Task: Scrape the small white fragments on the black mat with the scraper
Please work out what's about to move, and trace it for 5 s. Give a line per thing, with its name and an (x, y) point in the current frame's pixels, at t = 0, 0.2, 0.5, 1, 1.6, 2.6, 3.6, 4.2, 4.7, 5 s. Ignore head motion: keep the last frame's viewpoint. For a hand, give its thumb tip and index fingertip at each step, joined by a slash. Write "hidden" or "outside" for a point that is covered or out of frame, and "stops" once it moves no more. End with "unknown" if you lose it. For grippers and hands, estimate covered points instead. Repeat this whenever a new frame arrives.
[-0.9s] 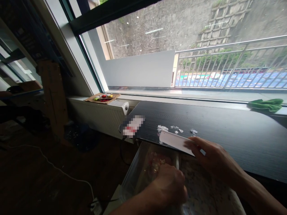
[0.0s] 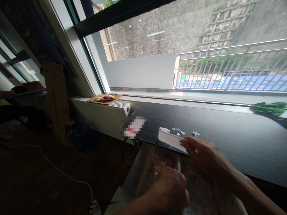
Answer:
white plastic scraper: (174, 142) (176, 136) (173, 140) (170, 142) (188, 141) (185, 143) (188, 140) (194, 146) (199, 150) (200, 147)
clear plastic container: (152, 177) (151, 178) (152, 177) (152, 178) (151, 178) (151, 179) (150, 179) (147, 179) stops
left hand: (186, 193)/(179, 187) (186, 193)/(179, 187) (186, 193)/(179, 187) (186, 193)/(179, 188) (186, 193)/(179, 189) (185, 192)/(180, 189) (185, 191)/(180, 189) (180, 188)/(177, 188) (178, 186)/(175, 187) (178, 186)/(174, 186)
right hand: (185, 142)/(182, 144) (186, 140)/(182, 141) (183, 142)/(180, 144) (180, 144)/(177, 147) (198, 143)/(197, 145) (194, 147)/(192, 149) (199, 144)/(196, 145) (210, 147)/(202, 147) (214, 150)/(207, 150) (217, 149)/(210, 150)

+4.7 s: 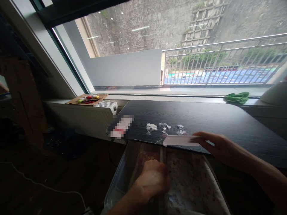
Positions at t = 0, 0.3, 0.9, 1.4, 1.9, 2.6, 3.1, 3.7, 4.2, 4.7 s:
white plastic scraper: (182, 141) (183, 139) (167, 132) (161, 131) (157, 139) (191, 127) (191, 127) (197, 129) (199, 126) (198, 126)
clear plastic container: (135, 177) (136, 177) (142, 174) (142, 175) (142, 175) (127, 178) (126, 173) (133, 182) (132, 183) (140, 182)
left hand: (166, 178)/(164, 179) (166, 178)/(163, 178) (174, 183)/(170, 181) (174, 183)/(169, 180) (173, 182)/(168, 178) (153, 178)/(153, 180) (150, 181)/(150, 184) (160, 176)/(160, 182) (159, 174)/(159, 177) (172, 180)/(169, 182)
right hand: (194, 139)/(189, 140) (196, 138)/(192, 140) (175, 133)/(174, 135) (168, 132)/(168, 135) (166, 137)/(166, 141) (203, 129)/(199, 129) (203, 131)/(200, 129) (207, 130)/(204, 132) (203, 128)/(205, 128) (204, 128)/(206, 128)

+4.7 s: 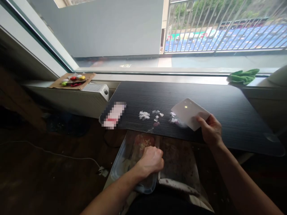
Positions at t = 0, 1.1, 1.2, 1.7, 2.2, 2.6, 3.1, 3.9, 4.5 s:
white plastic scraper: (191, 114) (202, 129) (196, 128) (190, 127) (184, 127) (181, 126) (179, 124) (172, 126) (172, 126)
clear plastic container: (135, 161) (134, 161) (136, 162) (148, 162) (152, 164) (151, 164) (148, 163) (142, 161) (142, 161)
left hand: (161, 159)/(159, 159) (156, 159)/(155, 159) (160, 160)/(158, 159) (172, 165)/(169, 161) (177, 167)/(174, 161) (176, 167)/(173, 162) (173, 166)/(170, 160) (167, 164)/(165, 160) (167, 163)/(165, 159)
right hand: (195, 116)/(197, 115) (209, 130)/(208, 130) (204, 130)/(204, 131) (196, 130)/(196, 128) (192, 129)/(191, 129) (189, 128)/(188, 128) (186, 125)/(185, 124) (180, 125)/(181, 128) (180, 126)/(180, 128)

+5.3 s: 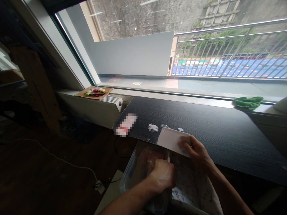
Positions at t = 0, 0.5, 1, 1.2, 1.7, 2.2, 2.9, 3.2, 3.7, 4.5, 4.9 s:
white plastic scraper: (174, 142) (161, 137) (175, 135) (194, 134) (209, 141) (208, 139) (201, 139) (198, 141) (199, 144) (198, 141) (199, 140)
clear plastic container: (146, 174) (145, 173) (141, 177) (138, 177) (136, 173) (138, 172) (135, 171) (137, 172) (136, 171) (138, 167) (138, 169)
left hand: (172, 180)/(169, 175) (172, 179)/(168, 176) (167, 184)/(164, 180) (162, 180)/(160, 176) (158, 179)/(158, 174) (161, 173)/(162, 173) (157, 172)/(159, 173) (160, 173)/(161, 174) (158, 172)/(159, 174) (157, 169)/(158, 172) (157, 168)/(158, 171)
right hand: (182, 142)/(182, 144) (168, 136)/(171, 139) (182, 136)/(180, 134) (201, 137)/(200, 135) (217, 145)/(215, 142) (216, 141)/(214, 137) (209, 141)/(205, 138) (207, 143)/(203, 141) (207, 145)/(204, 143) stops

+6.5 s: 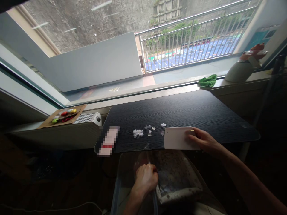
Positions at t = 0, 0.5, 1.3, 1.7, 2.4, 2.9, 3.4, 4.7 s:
white plastic scraper: (180, 138) (183, 133) (176, 131) (172, 129) (172, 133) (171, 134) (168, 143) (170, 135)
clear plastic container: (135, 185) (135, 184) (135, 185) (135, 185) (138, 186) (149, 183) (151, 183) (147, 181)
left hand: (153, 174)/(157, 175) (153, 174)/(157, 175) (153, 174)/(156, 176) (154, 174)/(156, 176) (156, 175)/(157, 176) (175, 178)/(172, 173) (176, 180)/(173, 174) (169, 178)/(168, 175)
right hand: (186, 135)/(184, 136) (190, 131)/(188, 132) (182, 130)/(182, 130) (178, 129)/(178, 129) (179, 133)/(179, 134) (179, 134)/(181, 136) (175, 141)/(176, 142) (176, 134)/(176, 135)

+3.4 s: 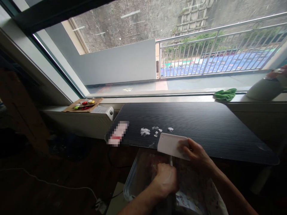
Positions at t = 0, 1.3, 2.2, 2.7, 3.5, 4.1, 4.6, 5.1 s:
white plastic scraper: (173, 146) (176, 139) (169, 143) (170, 131) (172, 134) (174, 135) (167, 133) (165, 133)
clear plastic container: (149, 180) (146, 178) (147, 179) (140, 179) (141, 180) (141, 180) (140, 180) (131, 178)
left hand: (175, 184)/(173, 179) (168, 181)/(168, 178) (170, 181)/(168, 178) (161, 178)/(161, 178) (163, 178)/(162, 178) (164, 177)/(163, 177) (163, 177)/(162, 178) (152, 171)/(154, 172)
right hand: (181, 145)/(181, 147) (182, 139)/(182, 141) (175, 143)/(175, 145) (175, 133)/(174, 131) (177, 135)/(176, 133) (179, 137)/(178, 135) (174, 134)/(172, 133) (172, 134)/(169, 134)

